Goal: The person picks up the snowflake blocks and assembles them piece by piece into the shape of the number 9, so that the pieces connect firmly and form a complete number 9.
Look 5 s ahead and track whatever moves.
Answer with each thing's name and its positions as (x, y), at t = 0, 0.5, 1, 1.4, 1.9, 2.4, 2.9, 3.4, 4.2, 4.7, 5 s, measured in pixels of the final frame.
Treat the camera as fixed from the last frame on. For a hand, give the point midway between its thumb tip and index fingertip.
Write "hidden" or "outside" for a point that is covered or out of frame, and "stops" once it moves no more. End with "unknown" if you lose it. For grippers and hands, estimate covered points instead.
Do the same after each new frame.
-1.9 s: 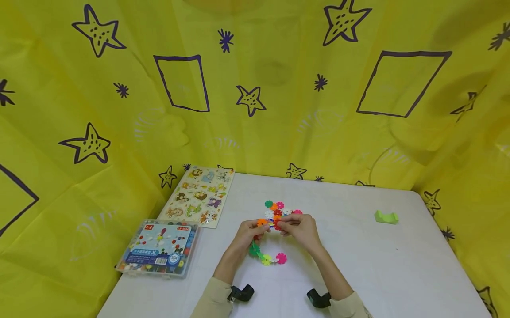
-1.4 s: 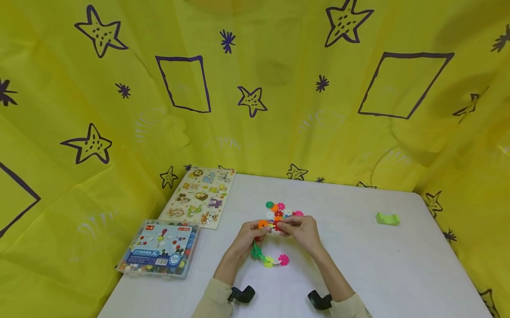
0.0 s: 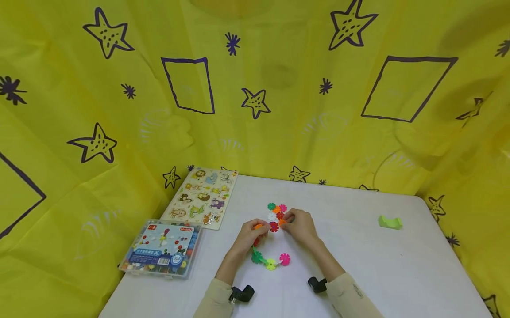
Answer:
orange snowflake block: (282, 223) (281, 223) (280, 225) (280, 228) (280, 229) (278, 226) (274, 224) stops

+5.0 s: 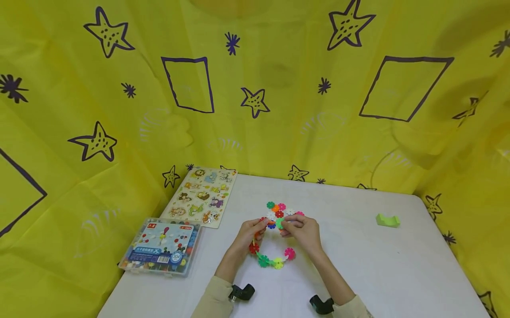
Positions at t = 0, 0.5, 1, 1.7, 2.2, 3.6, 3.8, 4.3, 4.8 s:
light green snowflake block: (280, 223) (278, 225) (281, 226) (280, 224) (279, 223) (269, 224) (270, 224) (267, 225) (265, 225)
pink snowflake block: (300, 214) (300, 214) (300, 214) (300, 215) (297, 215) (276, 225) (277, 225) (274, 227) (272, 227)
right hand: (286, 223) (285, 224) (289, 222) (304, 216) (301, 218) (280, 228) (280, 228) (285, 226) (289, 231)

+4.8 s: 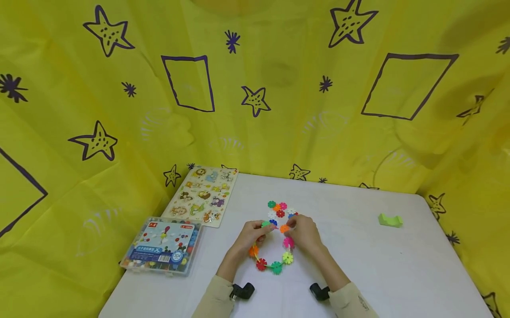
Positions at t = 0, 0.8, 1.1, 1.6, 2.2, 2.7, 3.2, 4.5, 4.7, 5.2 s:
light green snowflake block: (265, 224) (262, 221) (263, 221) (263, 222) (263, 224) (263, 226) hidden (257, 233) stops
orange snowflake block: (284, 229) (280, 225) (280, 225) (280, 226) (278, 228) (277, 229) (273, 226) (266, 224) stops
light blue snowflake block: (291, 216) hidden hidden hidden hidden hidden hidden (296, 212) (296, 210) (278, 221)
left hand: (276, 231) (274, 227) (274, 227) (275, 229) (275, 230) (276, 230) (272, 227) (271, 224) stops
right hand: (290, 230) (287, 223) (286, 223) (285, 223) (284, 226) (282, 226) (289, 219) (301, 217) (300, 215) (284, 225)

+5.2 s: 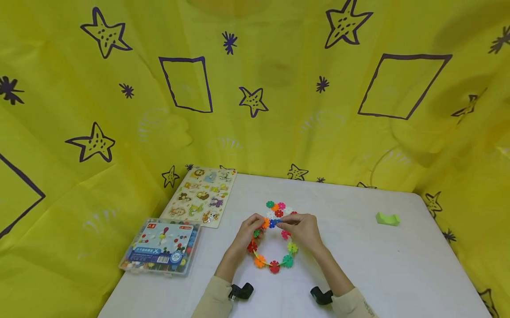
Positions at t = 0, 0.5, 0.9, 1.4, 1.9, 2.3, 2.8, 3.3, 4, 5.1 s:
light blue snowflake block: (277, 221) (274, 224) (274, 225) (273, 225) (270, 222) (270, 222) (269, 224) (268, 223) (268, 227) hidden
red snowflake block: (293, 214) (293, 214) (293, 214) (293, 214) (294, 215) (296, 217) (288, 215) (278, 223) (275, 227) (267, 223)
right hand: (282, 224) (279, 227) (278, 228) (279, 225) (298, 217) (299, 219) (291, 218) (284, 222) (282, 227) (277, 225)

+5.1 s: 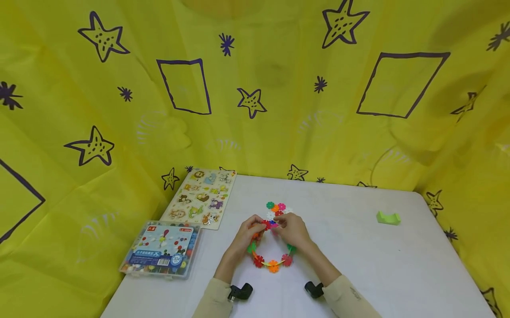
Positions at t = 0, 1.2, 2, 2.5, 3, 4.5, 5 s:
right hand: (277, 226) (283, 226) (278, 228) (280, 226) (288, 227) (288, 223) (287, 222)

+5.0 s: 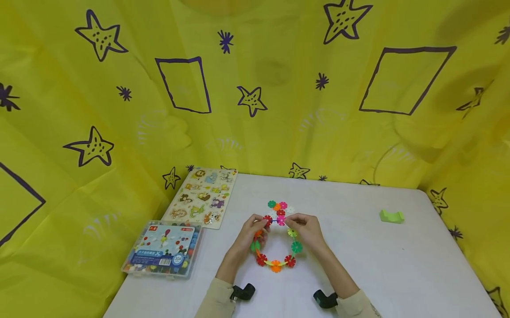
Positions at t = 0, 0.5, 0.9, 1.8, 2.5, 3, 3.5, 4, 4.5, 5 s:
multicolored snowflake block assembly: (276, 243) (267, 240) (265, 242) (268, 250) (268, 250) (267, 251) stops
red snowflake block: (268, 220) (263, 218) (265, 220) (273, 227) (274, 226) (272, 227) (272, 228) (270, 230) stops
dark blue snowflake block: (274, 221) (269, 220) (272, 224) (280, 232) (280, 232) (278, 234) stops
red snowflake block: (280, 213) (280, 213) (279, 212) (277, 211) (269, 213) (269, 220) hidden hidden hidden hidden
right hand: (289, 222) (287, 220) (284, 223) (280, 214) (271, 218) (274, 218) (278, 210) (274, 213) stops

